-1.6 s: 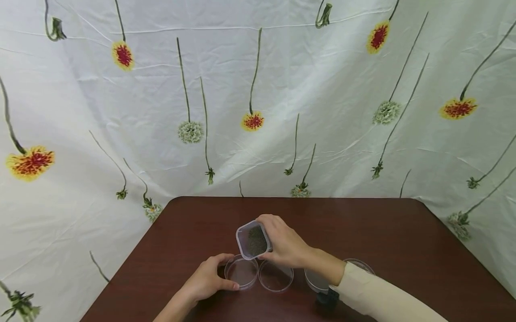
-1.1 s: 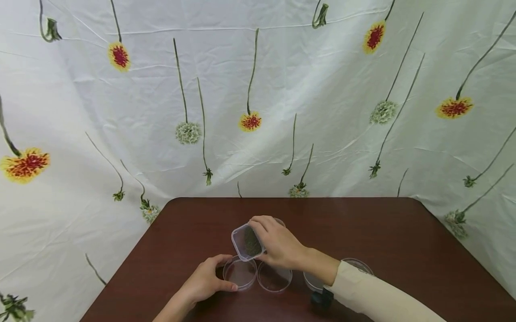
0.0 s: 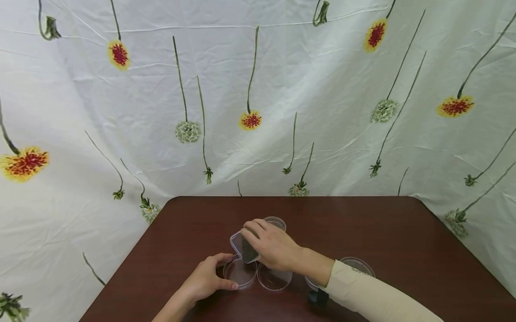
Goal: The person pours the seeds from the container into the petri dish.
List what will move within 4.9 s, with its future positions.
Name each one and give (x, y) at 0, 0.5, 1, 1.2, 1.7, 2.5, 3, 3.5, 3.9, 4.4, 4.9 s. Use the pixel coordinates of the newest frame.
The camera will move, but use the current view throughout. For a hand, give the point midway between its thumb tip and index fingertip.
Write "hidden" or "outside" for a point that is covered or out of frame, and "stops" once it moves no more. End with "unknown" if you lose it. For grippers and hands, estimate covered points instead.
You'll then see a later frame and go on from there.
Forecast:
clear square plastic container of seeds: (248, 244) (248, 244) (248, 244) (247, 244) (247, 245) (249, 242) (249, 239) (249, 237) (249, 235) (251, 235) (258, 231)

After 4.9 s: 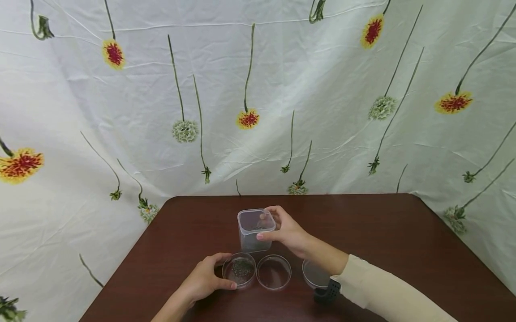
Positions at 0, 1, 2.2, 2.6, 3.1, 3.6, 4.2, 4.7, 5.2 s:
clear square plastic container of seeds: (256, 230) (293, 219) (350, 219) (365, 220) (372, 227) stops
right hand: (251, 222) (287, 213) (344, 213) (358, 213) (366, 223) (367, 224) (372, 209) (359, 198) (334, 202)

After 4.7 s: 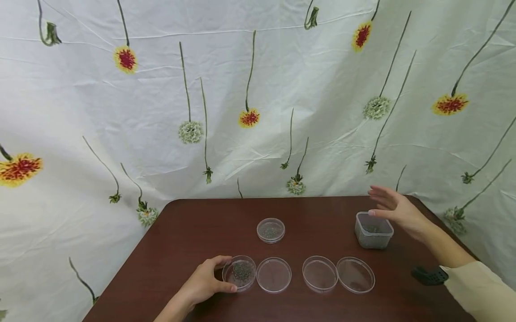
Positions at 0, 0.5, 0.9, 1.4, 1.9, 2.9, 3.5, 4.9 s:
clear round petri dish lid: (274, 275) (274, 275) (274, 275) (274, 275) (274, 275) (273, 272) (260, 255) (240, 266)
right hand: (359, 198) (336, 203) (310, 216) (289, 229) (269, 251) (264, 267) (248, 254) (235, 263)

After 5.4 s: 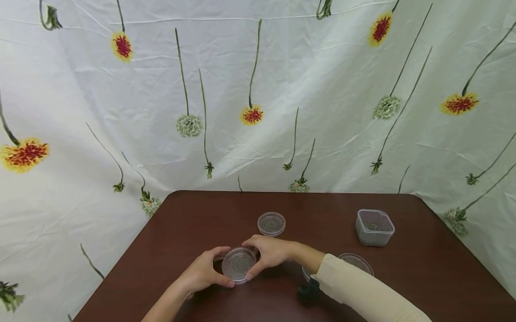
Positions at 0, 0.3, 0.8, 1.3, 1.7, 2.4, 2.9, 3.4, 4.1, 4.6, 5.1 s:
left hand: (223, 265) (223, 265) (222, 259) (229, 245) (236, 236) (248, 236) (255, 235) (261, 236) (268, 237) (277, 239) (287, 245)
right hand: (234, 258) (236, 255) (249, 244) (269, 230) (281, 223) (299, 217) (308, 215) (314, 213) (324, 211) (333, 209) (346, 207)

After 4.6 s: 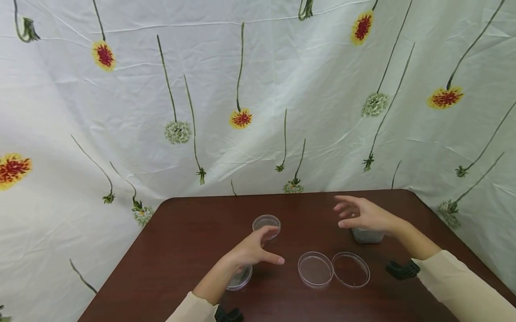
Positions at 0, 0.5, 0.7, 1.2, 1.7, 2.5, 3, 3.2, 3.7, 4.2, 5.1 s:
clear square plastic container of seeds: (368, 226) (368, 226) (368, 226) (368, 226) (368, 226) (369, 226) (370, 226) (370, 226) (368, 220) (364, 219) (349, 221)
left hand: (270, 242) (281, 248) (286, 251) (295, 261) (297, 264) (297, 267) stops
right hand: (326, 209) (338, 206) (344, 206) (359, 202) (366, 203) (361, 220) (361, 219) (362, 219) (358, 214) (354, 213) (340, 217)

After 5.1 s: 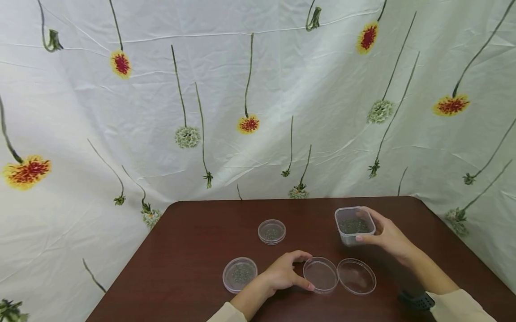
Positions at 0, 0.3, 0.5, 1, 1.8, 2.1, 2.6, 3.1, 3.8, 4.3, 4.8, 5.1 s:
clear square plastic container of seeds: (355, 225) (349, 233) (347, 238) (345, 241) (339, 244) (338, 244) (334, 245) (332, 246) stops
right hand: (346, 222) (340, 230) (339, 234) (335, 241) (330, 243) (329, 243) (326, 244) (323, 244) stops

